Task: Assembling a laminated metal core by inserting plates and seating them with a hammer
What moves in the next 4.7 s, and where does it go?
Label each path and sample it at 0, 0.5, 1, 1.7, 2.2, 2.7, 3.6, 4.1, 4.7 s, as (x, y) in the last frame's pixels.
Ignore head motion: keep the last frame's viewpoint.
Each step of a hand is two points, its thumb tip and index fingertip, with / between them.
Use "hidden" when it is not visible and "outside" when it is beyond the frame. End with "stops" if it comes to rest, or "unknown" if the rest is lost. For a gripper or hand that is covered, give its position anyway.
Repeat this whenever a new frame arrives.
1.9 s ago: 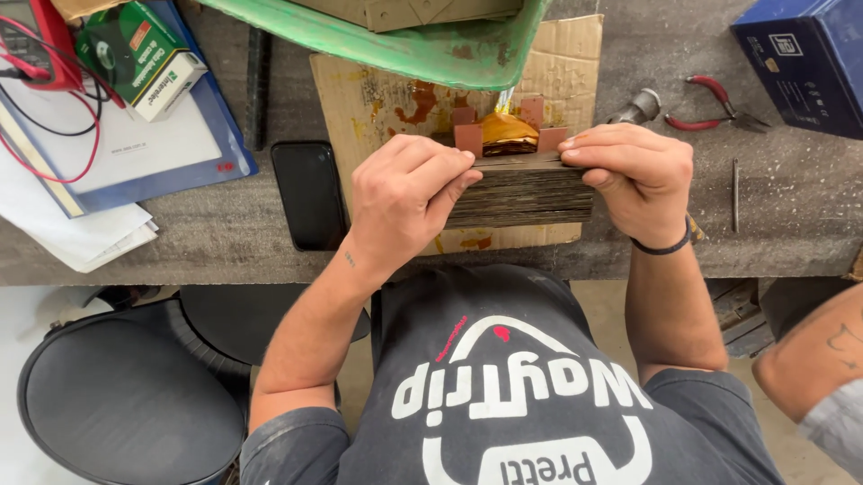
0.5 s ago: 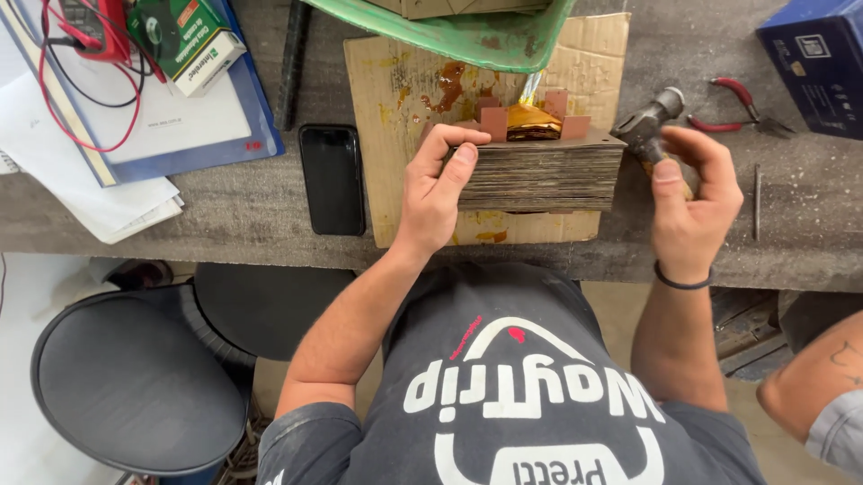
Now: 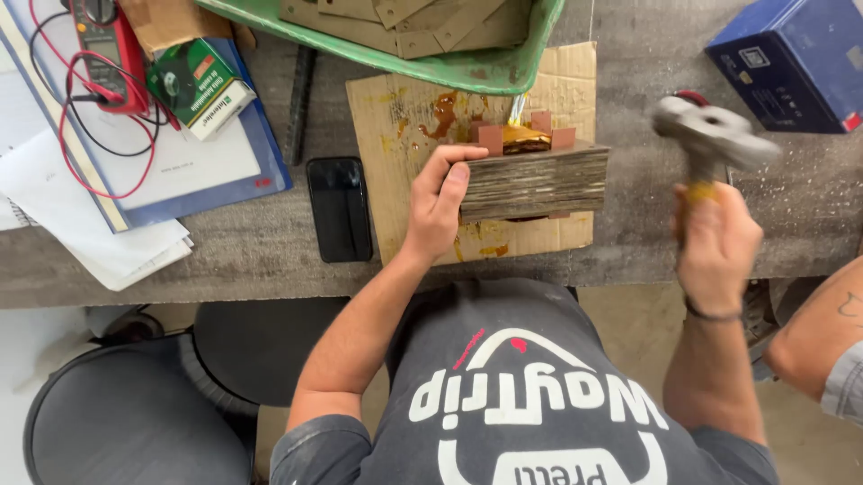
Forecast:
ball-peen hammer with yellow handle: (704, 175) (610, 210) (547, 192) (649, 196) (711, 195) (644, 183) (585, 181) (590, 187) (566, 185)
laminated transformer core with coil and wires: (531, 175) (521, 183) (528, 192) (538, 177) (535, 182) (531, 185) stops
left hand: (464, 169)/(484, 157) (492, 229)/(475, 156) (498, 227)/(476, 149) (500, 228)/(482, 155) (496, 228)/(482, 160) (494, 229)/(481, 163) (499, 228)/(486, 162) stops
right hand: (707, 200)/(685, 199) (617, 239)/(618, 211) (561, 218)/(570, 200) (681, 203)/(628, 211) (704, 221)/(681, 218) (645, 218)/(662, 200) (598, 210)/(621, 201) (597, 219)/(622, 205) (577, 210)/(598, 201)

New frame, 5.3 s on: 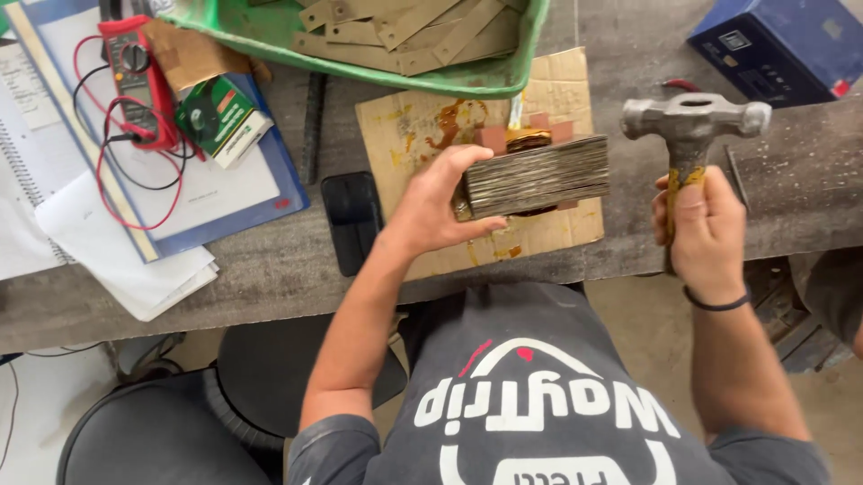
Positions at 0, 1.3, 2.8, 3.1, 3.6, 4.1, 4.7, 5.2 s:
ball-peen hammer with yellow handle: (688, 159) (660, 146) (693, 35) stops
left hand: (504, 223)/(489, 152) (567, 211)/(589, 131) (522, 208)/(466, 157) (524, 202)/(467, 149) (477, 175)/(453, 121) (402, 41)/(395, 8) (505, 145)/(519, 149) (498, 133)/(518, 143)
right hand: (684, 184)/(664, 190) (628, 168)/(660, 146) (616, 195)/(603, 137) (613, 189)/(603, 133) (605, 182)/(603, 122) (603, 177)/(605, 125) (600, 147)/(604, 129) (603, 135)/(604, 130)

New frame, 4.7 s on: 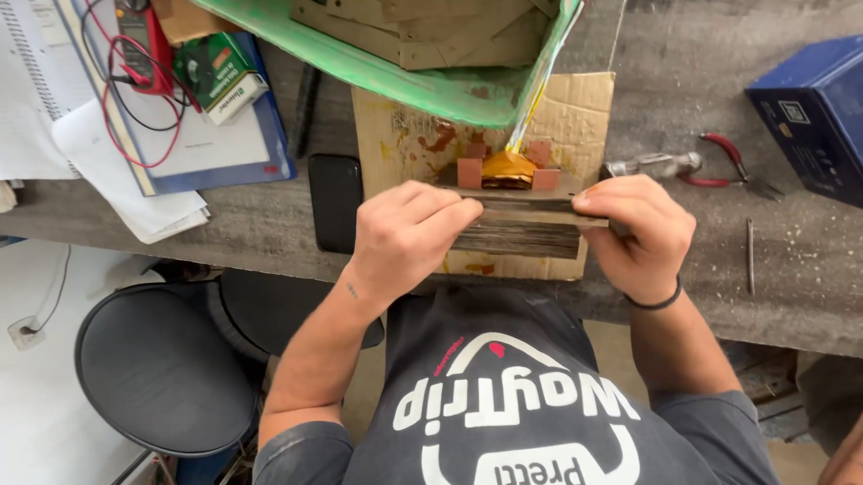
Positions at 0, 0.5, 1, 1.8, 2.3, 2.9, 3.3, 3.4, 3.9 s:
thin flat metal plate: (529, 216) (534, 203) (531, 203) (526, 208) (520, 207) (514, 204) (504, 204) stops
left hand: (461, 201)/(474, 208) (459, 184)/(478, 199) (457, 186)/(475, 207) (433, 195)/(455, 223) (432, 191)/(456, 216) (422, 185)/(450, 209) (462, 213)/(477, 191) (440, 204)/(466, 177) (444, 189)/(452, 187)
right hand: (572, 218)/(582, 199) (585, 201)/(588, 197) (583, 200)/(588, 193) (592, 192)/(585, 188) (589, 194)/(584, 190) (582, 206)/(578, 189) (570, 196)/(569, 192) (565, 196)/(570, 193) (558, 196)/(569, 197)

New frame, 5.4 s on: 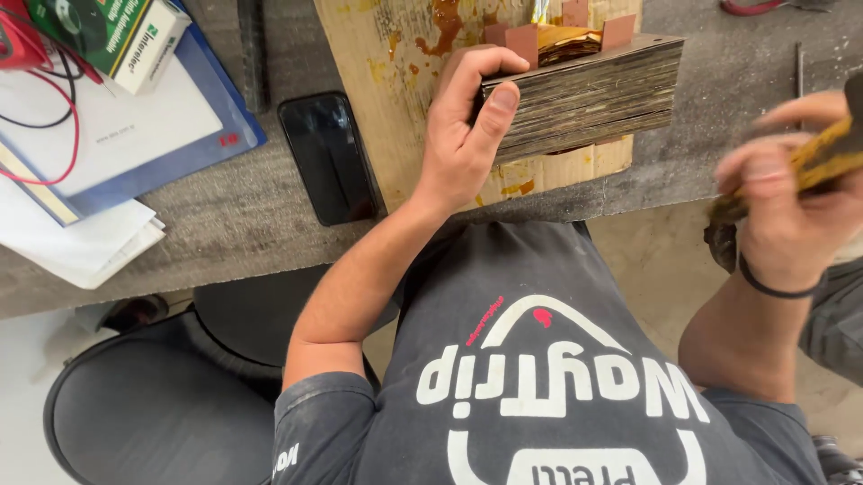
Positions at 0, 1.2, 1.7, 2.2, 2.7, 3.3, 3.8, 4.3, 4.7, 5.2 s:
ball-peen hammer with yellow handle: (825, 151) (798, 87) (737, 100) (732, 119) (745, 67) (753, 27) stops
laminated transformer core with coil and wires: (577, 92) (606, 88) (608, 89) (599, 94) (603, 80) (581, 89) (627, 113) (838, 301) (805, 356) (704, 247)
left hand: (506, 88)/(523, 71) (543, 141)/(515, 59) (534, 129)/(484, 46) (543, 151)/(477, 65) (548, 159)/(502, 59) (517, 149)/(500, 58) (569, 184)/(553, 78) outside outside outside
right hand: (752, 143)/(760, 138) (761, 110)/(777, 71) (709, 124)/(712, 105) (707, 132)/(772, 88) (718, 98)/(726, 90) (626, 116)/(648, 13) (644, 122)/(651, 49) (717, 248)/(728, 215) (677, 285)/(662, 252) (639, 306)/(599, 282)

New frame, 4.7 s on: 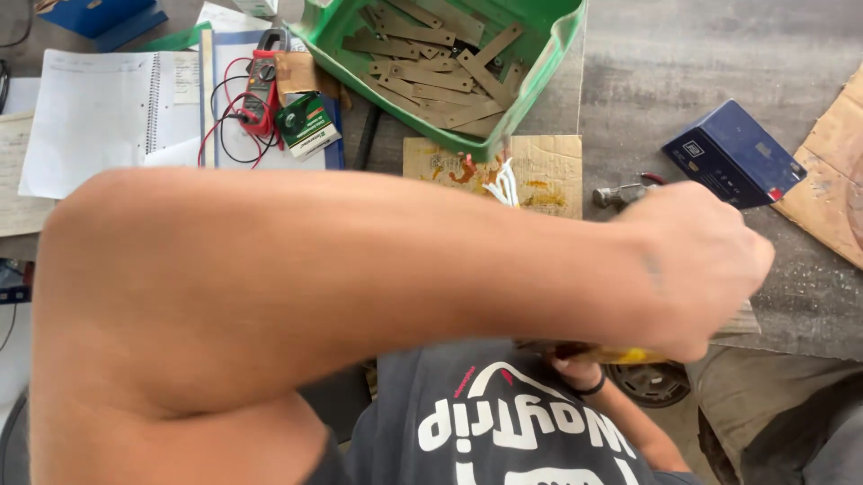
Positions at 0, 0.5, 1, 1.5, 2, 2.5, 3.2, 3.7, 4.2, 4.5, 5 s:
laminated transformer core with coil and wires: (634, 344) (580, 298) (546, 269) (525, 269) (533, 235) (538, 241) (530, 237) (535, 254) (534, 267) stops
left hand: (694, 330)/(703, 303) (697, 303)/(691, 286) (656, 224)/(650, 214) (627, 239)/(618, 232) (465, 228)/(474, 212) (479, 205)/(520, 217) (485, 196)/(520, 209) (396, 66)/(420, 67) (396, 96)/(416, 79) (399, 143)/(414, 111) (413, 108)/(406, 103)
right hand: (582, 337)/(572, 310) (558, 356)/(530, 330) (497, 297)/(470, 283) (537, 331)/(505, 306) (635, 199)/(591, 181) (615, 189)/(566, 155) (610, 212)/(568, 189) (606, 216)/(567, 214) (604, 273)/(595, 270) (600, 264)/(590, 266) (597, 261)/(587, 267)

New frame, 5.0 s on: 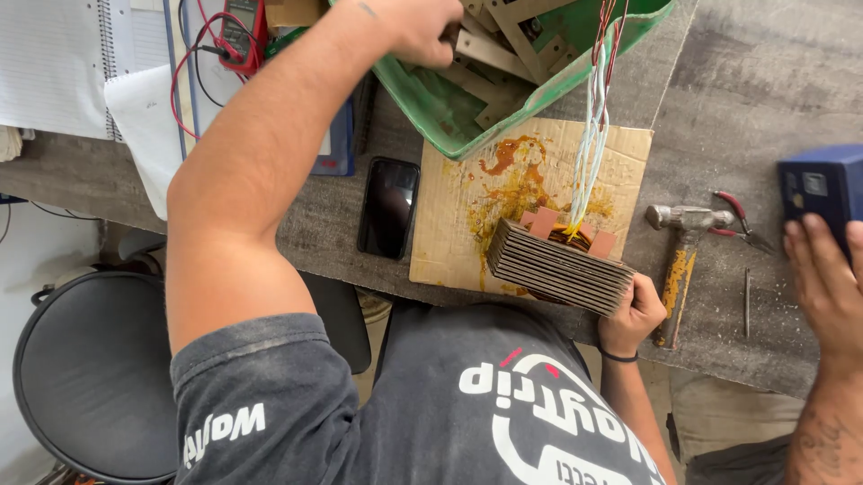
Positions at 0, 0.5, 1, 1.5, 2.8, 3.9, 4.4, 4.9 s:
thin flat metal plate: (488, 51) (489, 70) (561, 328) (552, 339) (553, 304) (552, 299) hidden hidden
left hand: (445, 55)/(437, 43) (450, 44)/(442, 58) (514, 308)/(525, 305) (512, 323)/(521, 318) (500, 287)/(497, 280) (499, 280)/(491, 272) (480, 357)/(487, 276) (482, 360)/(486, 275)
right hand: (631, 278)/(617, 277) (630, 277)/(616, 277) (590, 355)/(610, 328) (587, 347)/(586, 343) (601, 322)/(613, 323) (614, 320)/(632, 301) (615, 324)/(623, 285) (612, 317)/(622, 286)

